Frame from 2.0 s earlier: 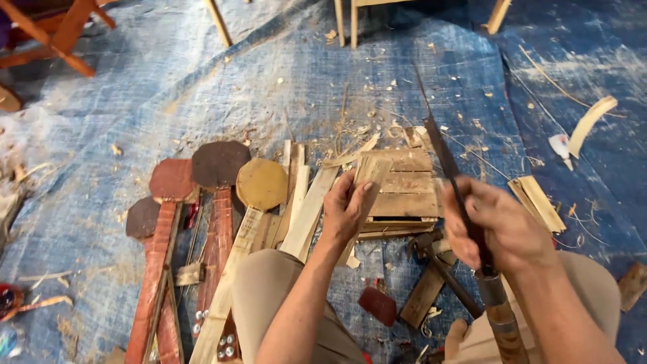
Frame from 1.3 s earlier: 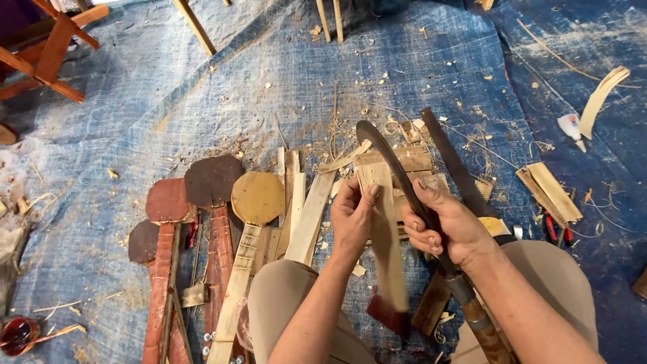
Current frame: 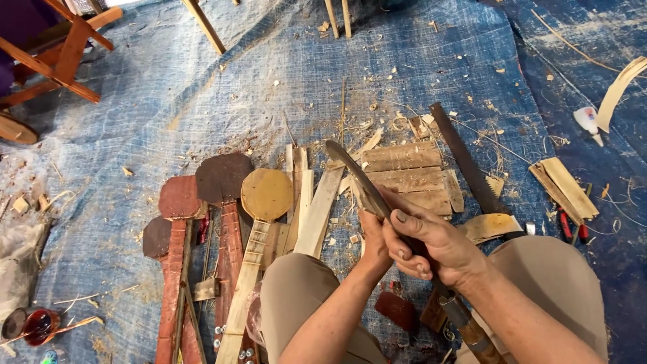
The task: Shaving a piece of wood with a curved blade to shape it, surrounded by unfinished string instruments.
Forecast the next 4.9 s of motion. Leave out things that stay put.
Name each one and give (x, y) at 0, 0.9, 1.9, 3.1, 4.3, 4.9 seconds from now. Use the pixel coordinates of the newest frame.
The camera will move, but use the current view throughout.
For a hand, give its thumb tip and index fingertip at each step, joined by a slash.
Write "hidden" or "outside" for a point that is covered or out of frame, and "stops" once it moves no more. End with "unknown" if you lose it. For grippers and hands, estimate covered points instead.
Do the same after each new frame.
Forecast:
pale flat wood strip: (364, 200) (364, 198) (368, 204) (366, 210) (423, 211) (406, 188)
curved billhook with wooden handle: (396, 224) (397, 229) (422, 217) (412, 231) (511, 198) (414, 249)
left hand: (398, 204)/(393, 189) (368, 192)/(380, 186) (385, 189)/(379, 190) (402, 200)/(380, 191) (400, 262)/(409, 250) (353, 181)/(397, 212)
right hand: (397, 210)/(370, 190) (395, 216)/(370, 192) (417, 200)/(390, 179) (402, 217)/(390, 182) (507, 150)/(495, 158) (407, 229)/(408, 244)

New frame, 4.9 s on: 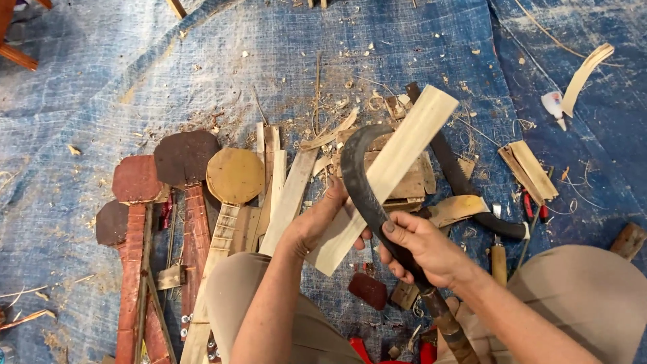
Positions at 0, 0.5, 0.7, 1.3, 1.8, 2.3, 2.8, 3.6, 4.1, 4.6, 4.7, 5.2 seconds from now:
pale flat wood strip: (384, 178) (361, 171) (364, 165) (358, 161) (348, 183) (264, 173) (327, 176) (393, 144) (390, 158) (397, 164) (392, 171) (395, 174)
curved billhook with wooden handle: (392, 241) (452, 156) (376, 217) (370, 234) (445, 173) (423, 183) (377, 247) (390, 229) (402, 220) (410, 218) (432, 191) (430, 198)
left hand: (330, 172)/(375, 203) (311, 165)/(358, 194) (297, 171)/(343, 192) (294, 170)/(337, 180) (336, 212)/(340, 212) (297, 179)/(298, 174) (332, 209)/(334, 200) (360, 227)/(357, 212) (362, 237)/(365, 222) (359, 245)/(361, 223) (359, 251)/(361, 229) (359, 251)/(361, 228)
right hand: (385, 221)/(386, 236) (449, 134)/(453, 143) (367, 206)/(371, 220) (367, 229)/(379, 246) (442, 154)/(441, 172) (417, 169)/(415, 183) (374, 246)/(364, 246) (382, 215)/(381, 192) (391, 213)/(385, 193) (401, 212)/(391, 192) (423, 181)/(413, 164) (422, 188)/(414, 166)

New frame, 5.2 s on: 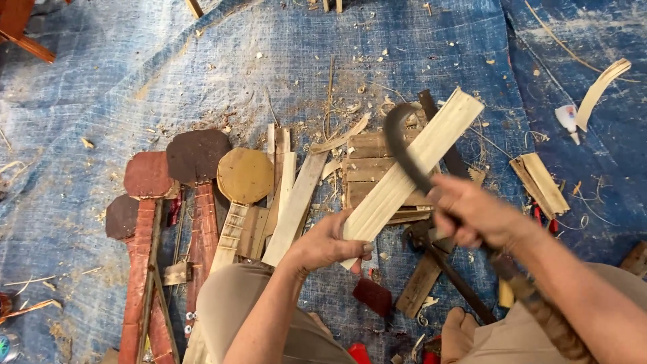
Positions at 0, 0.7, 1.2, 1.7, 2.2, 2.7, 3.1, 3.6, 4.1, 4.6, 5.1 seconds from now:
pale flat wood strip: (406, 175) (401, 160) (407, 177) (406, 183) (401, 188) (408, 183) (405, 160) (402, 173) (401, 163) (411, 183) (407, 171)
curved billhook with wooden handle: (440, 200) (398, 249) (417, 226) (437, 203) (436, 206) (460, 190) (402, 249) (429, 211) (410, 237) (459, 189) (407, 245)
left hand: (368, 250)/(370, 228) (365, 245)/(371, 231) (368, 249)/(372, 227) (360, 258)/(367, 230) (362, 253)/(368, 233) (362, 258)/(367, 236) (366, 252)/(368, 226) (370, 265)/(373, 230) (368, 260)/(371, 217) (367, 273)/(377, 229) (362, 270)/(364, 226)
right hand: (433, 190)/(425, 168) (395, 243)/(393, 259) (416, 218)/(410, 234) (432, 187)/(424, 199) (430, 191)/(422, 203) (454, 168)/(446, 182) (401, 240)/(400, 259) (428, 200)/(420, 213) (407, 228)/(405, 246) (456, 179)/(451, 190) (403, 235)/(403, 255)

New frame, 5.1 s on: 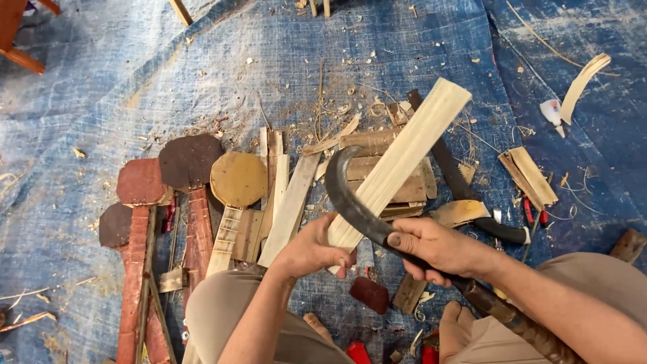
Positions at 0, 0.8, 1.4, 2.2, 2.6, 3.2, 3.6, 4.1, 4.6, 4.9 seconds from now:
pale flat wood strip: (396, 170) (395, 164) (384, 182) (387, 187) (388, 187) (386, 185) (385, 190) (390, 181) (336, 148) (315, 102)
curved billhook with wooden handle: (398, 244) (393, 247) (407, 224) (444, 188) (424, 213) (427, 199) (431, 209) (404, 237) (527, 168) (443, 175)
left hand: (354, 270)/(356, 226) (355, 272)/(357, 235) (351, 270)/(356, 233) (345, 275)/(352, 239) (336, 279)/(349, 235) (339, 277)/(351, 236) (342, 283)/(351, 243) (342, 273)/(352, 235) (332, 209)/(335, 194) (370, 186)/(367, 172)
right hand: (394, 234)/(395, 253) (390, 241)/(385, 254) (401, 211)/(395, 220) (438, 171)/(435, 189) (419, 207)/(412, 213) (423, 189)/(420, 200) (423, 193)/(416, 204) (395, 233)/(397, 247) (512, 137)/(508, 130) (433, 157)/(445, 106)

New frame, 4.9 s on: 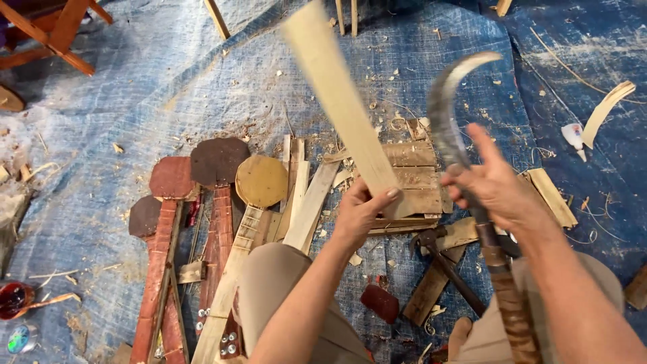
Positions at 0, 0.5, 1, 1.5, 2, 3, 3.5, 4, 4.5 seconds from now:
pale flat wood strip: (346, 111) (336, 171) (322, 171) (328, 168) (328, 168) (327, 170) (323, 167) (331, 166) (326, 170)
curved billhook with wooden handle: (465, 187) (451, 172) (415, 175) (411, 170) (420, 167) (413, 174) stops
left hand: (392, 193)/(390, 180) (348, 150)/(370, 161) (339, 147)/(335, 138) (334, 151)/(340, 136) (335, 151)/(343, 136) (339, 150)/(342, 138) (331, 148)/(335, 136) (339, 150)/(341, 138) (329, 149)/(332, 142)
right hand: (456, 168)/(470, 122) (426, 161)/(430, 142) (397, 160)/(403, 124) (393, 155)/(408, 117) (405, 157)/(420, 117) (407, 153)/(432, 126) (408, 158)/(423, 127) (409, 154)/(436, 121) (406, 156)/(438, 123)

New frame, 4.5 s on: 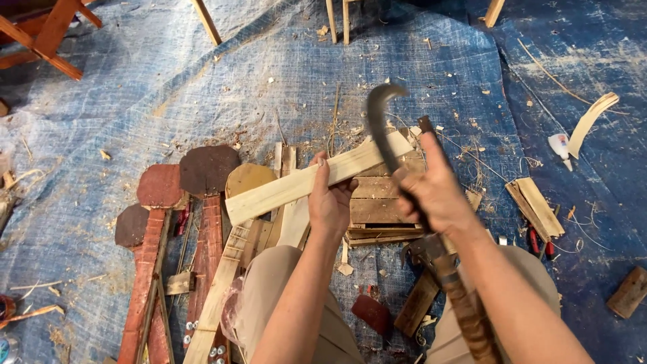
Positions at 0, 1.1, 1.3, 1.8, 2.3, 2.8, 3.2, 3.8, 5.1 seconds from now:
pale flat wood strip: (316, 180) (322, 183) (323, 185) (324, 186) (321, 184) (318, 183) (325, 180) (314, 183) (334, 182)
curved billhook with wooden handle: (405, 184) (371, 208) (387, 200) (385, 205) (374, 210) (401, 200) (392, 205) (416, 195) (437, 198)
left hand: (319, 159)/(322, 152) (322, 168)/(327, 158) (321, 167)/(327, 157) (324, 168)/(328, 159) (325, 168)/(328, 158) (316, 166)/(320, 159) (321, 168)/(327, 159) (331, 160)/(325, 152) (321, 156)/(332, 172)
right hand: (395, 165)/(425, 132) (362, 203)/(381, 155) (379, 189)/(396, 146) (378, 197)/(393, 153) (366, 205)/(375, 161) (395, 188)/(396, 150) (385, 196)/(383, 165) (407, 182)/(414, 150) (429, 171)/(410, 177)

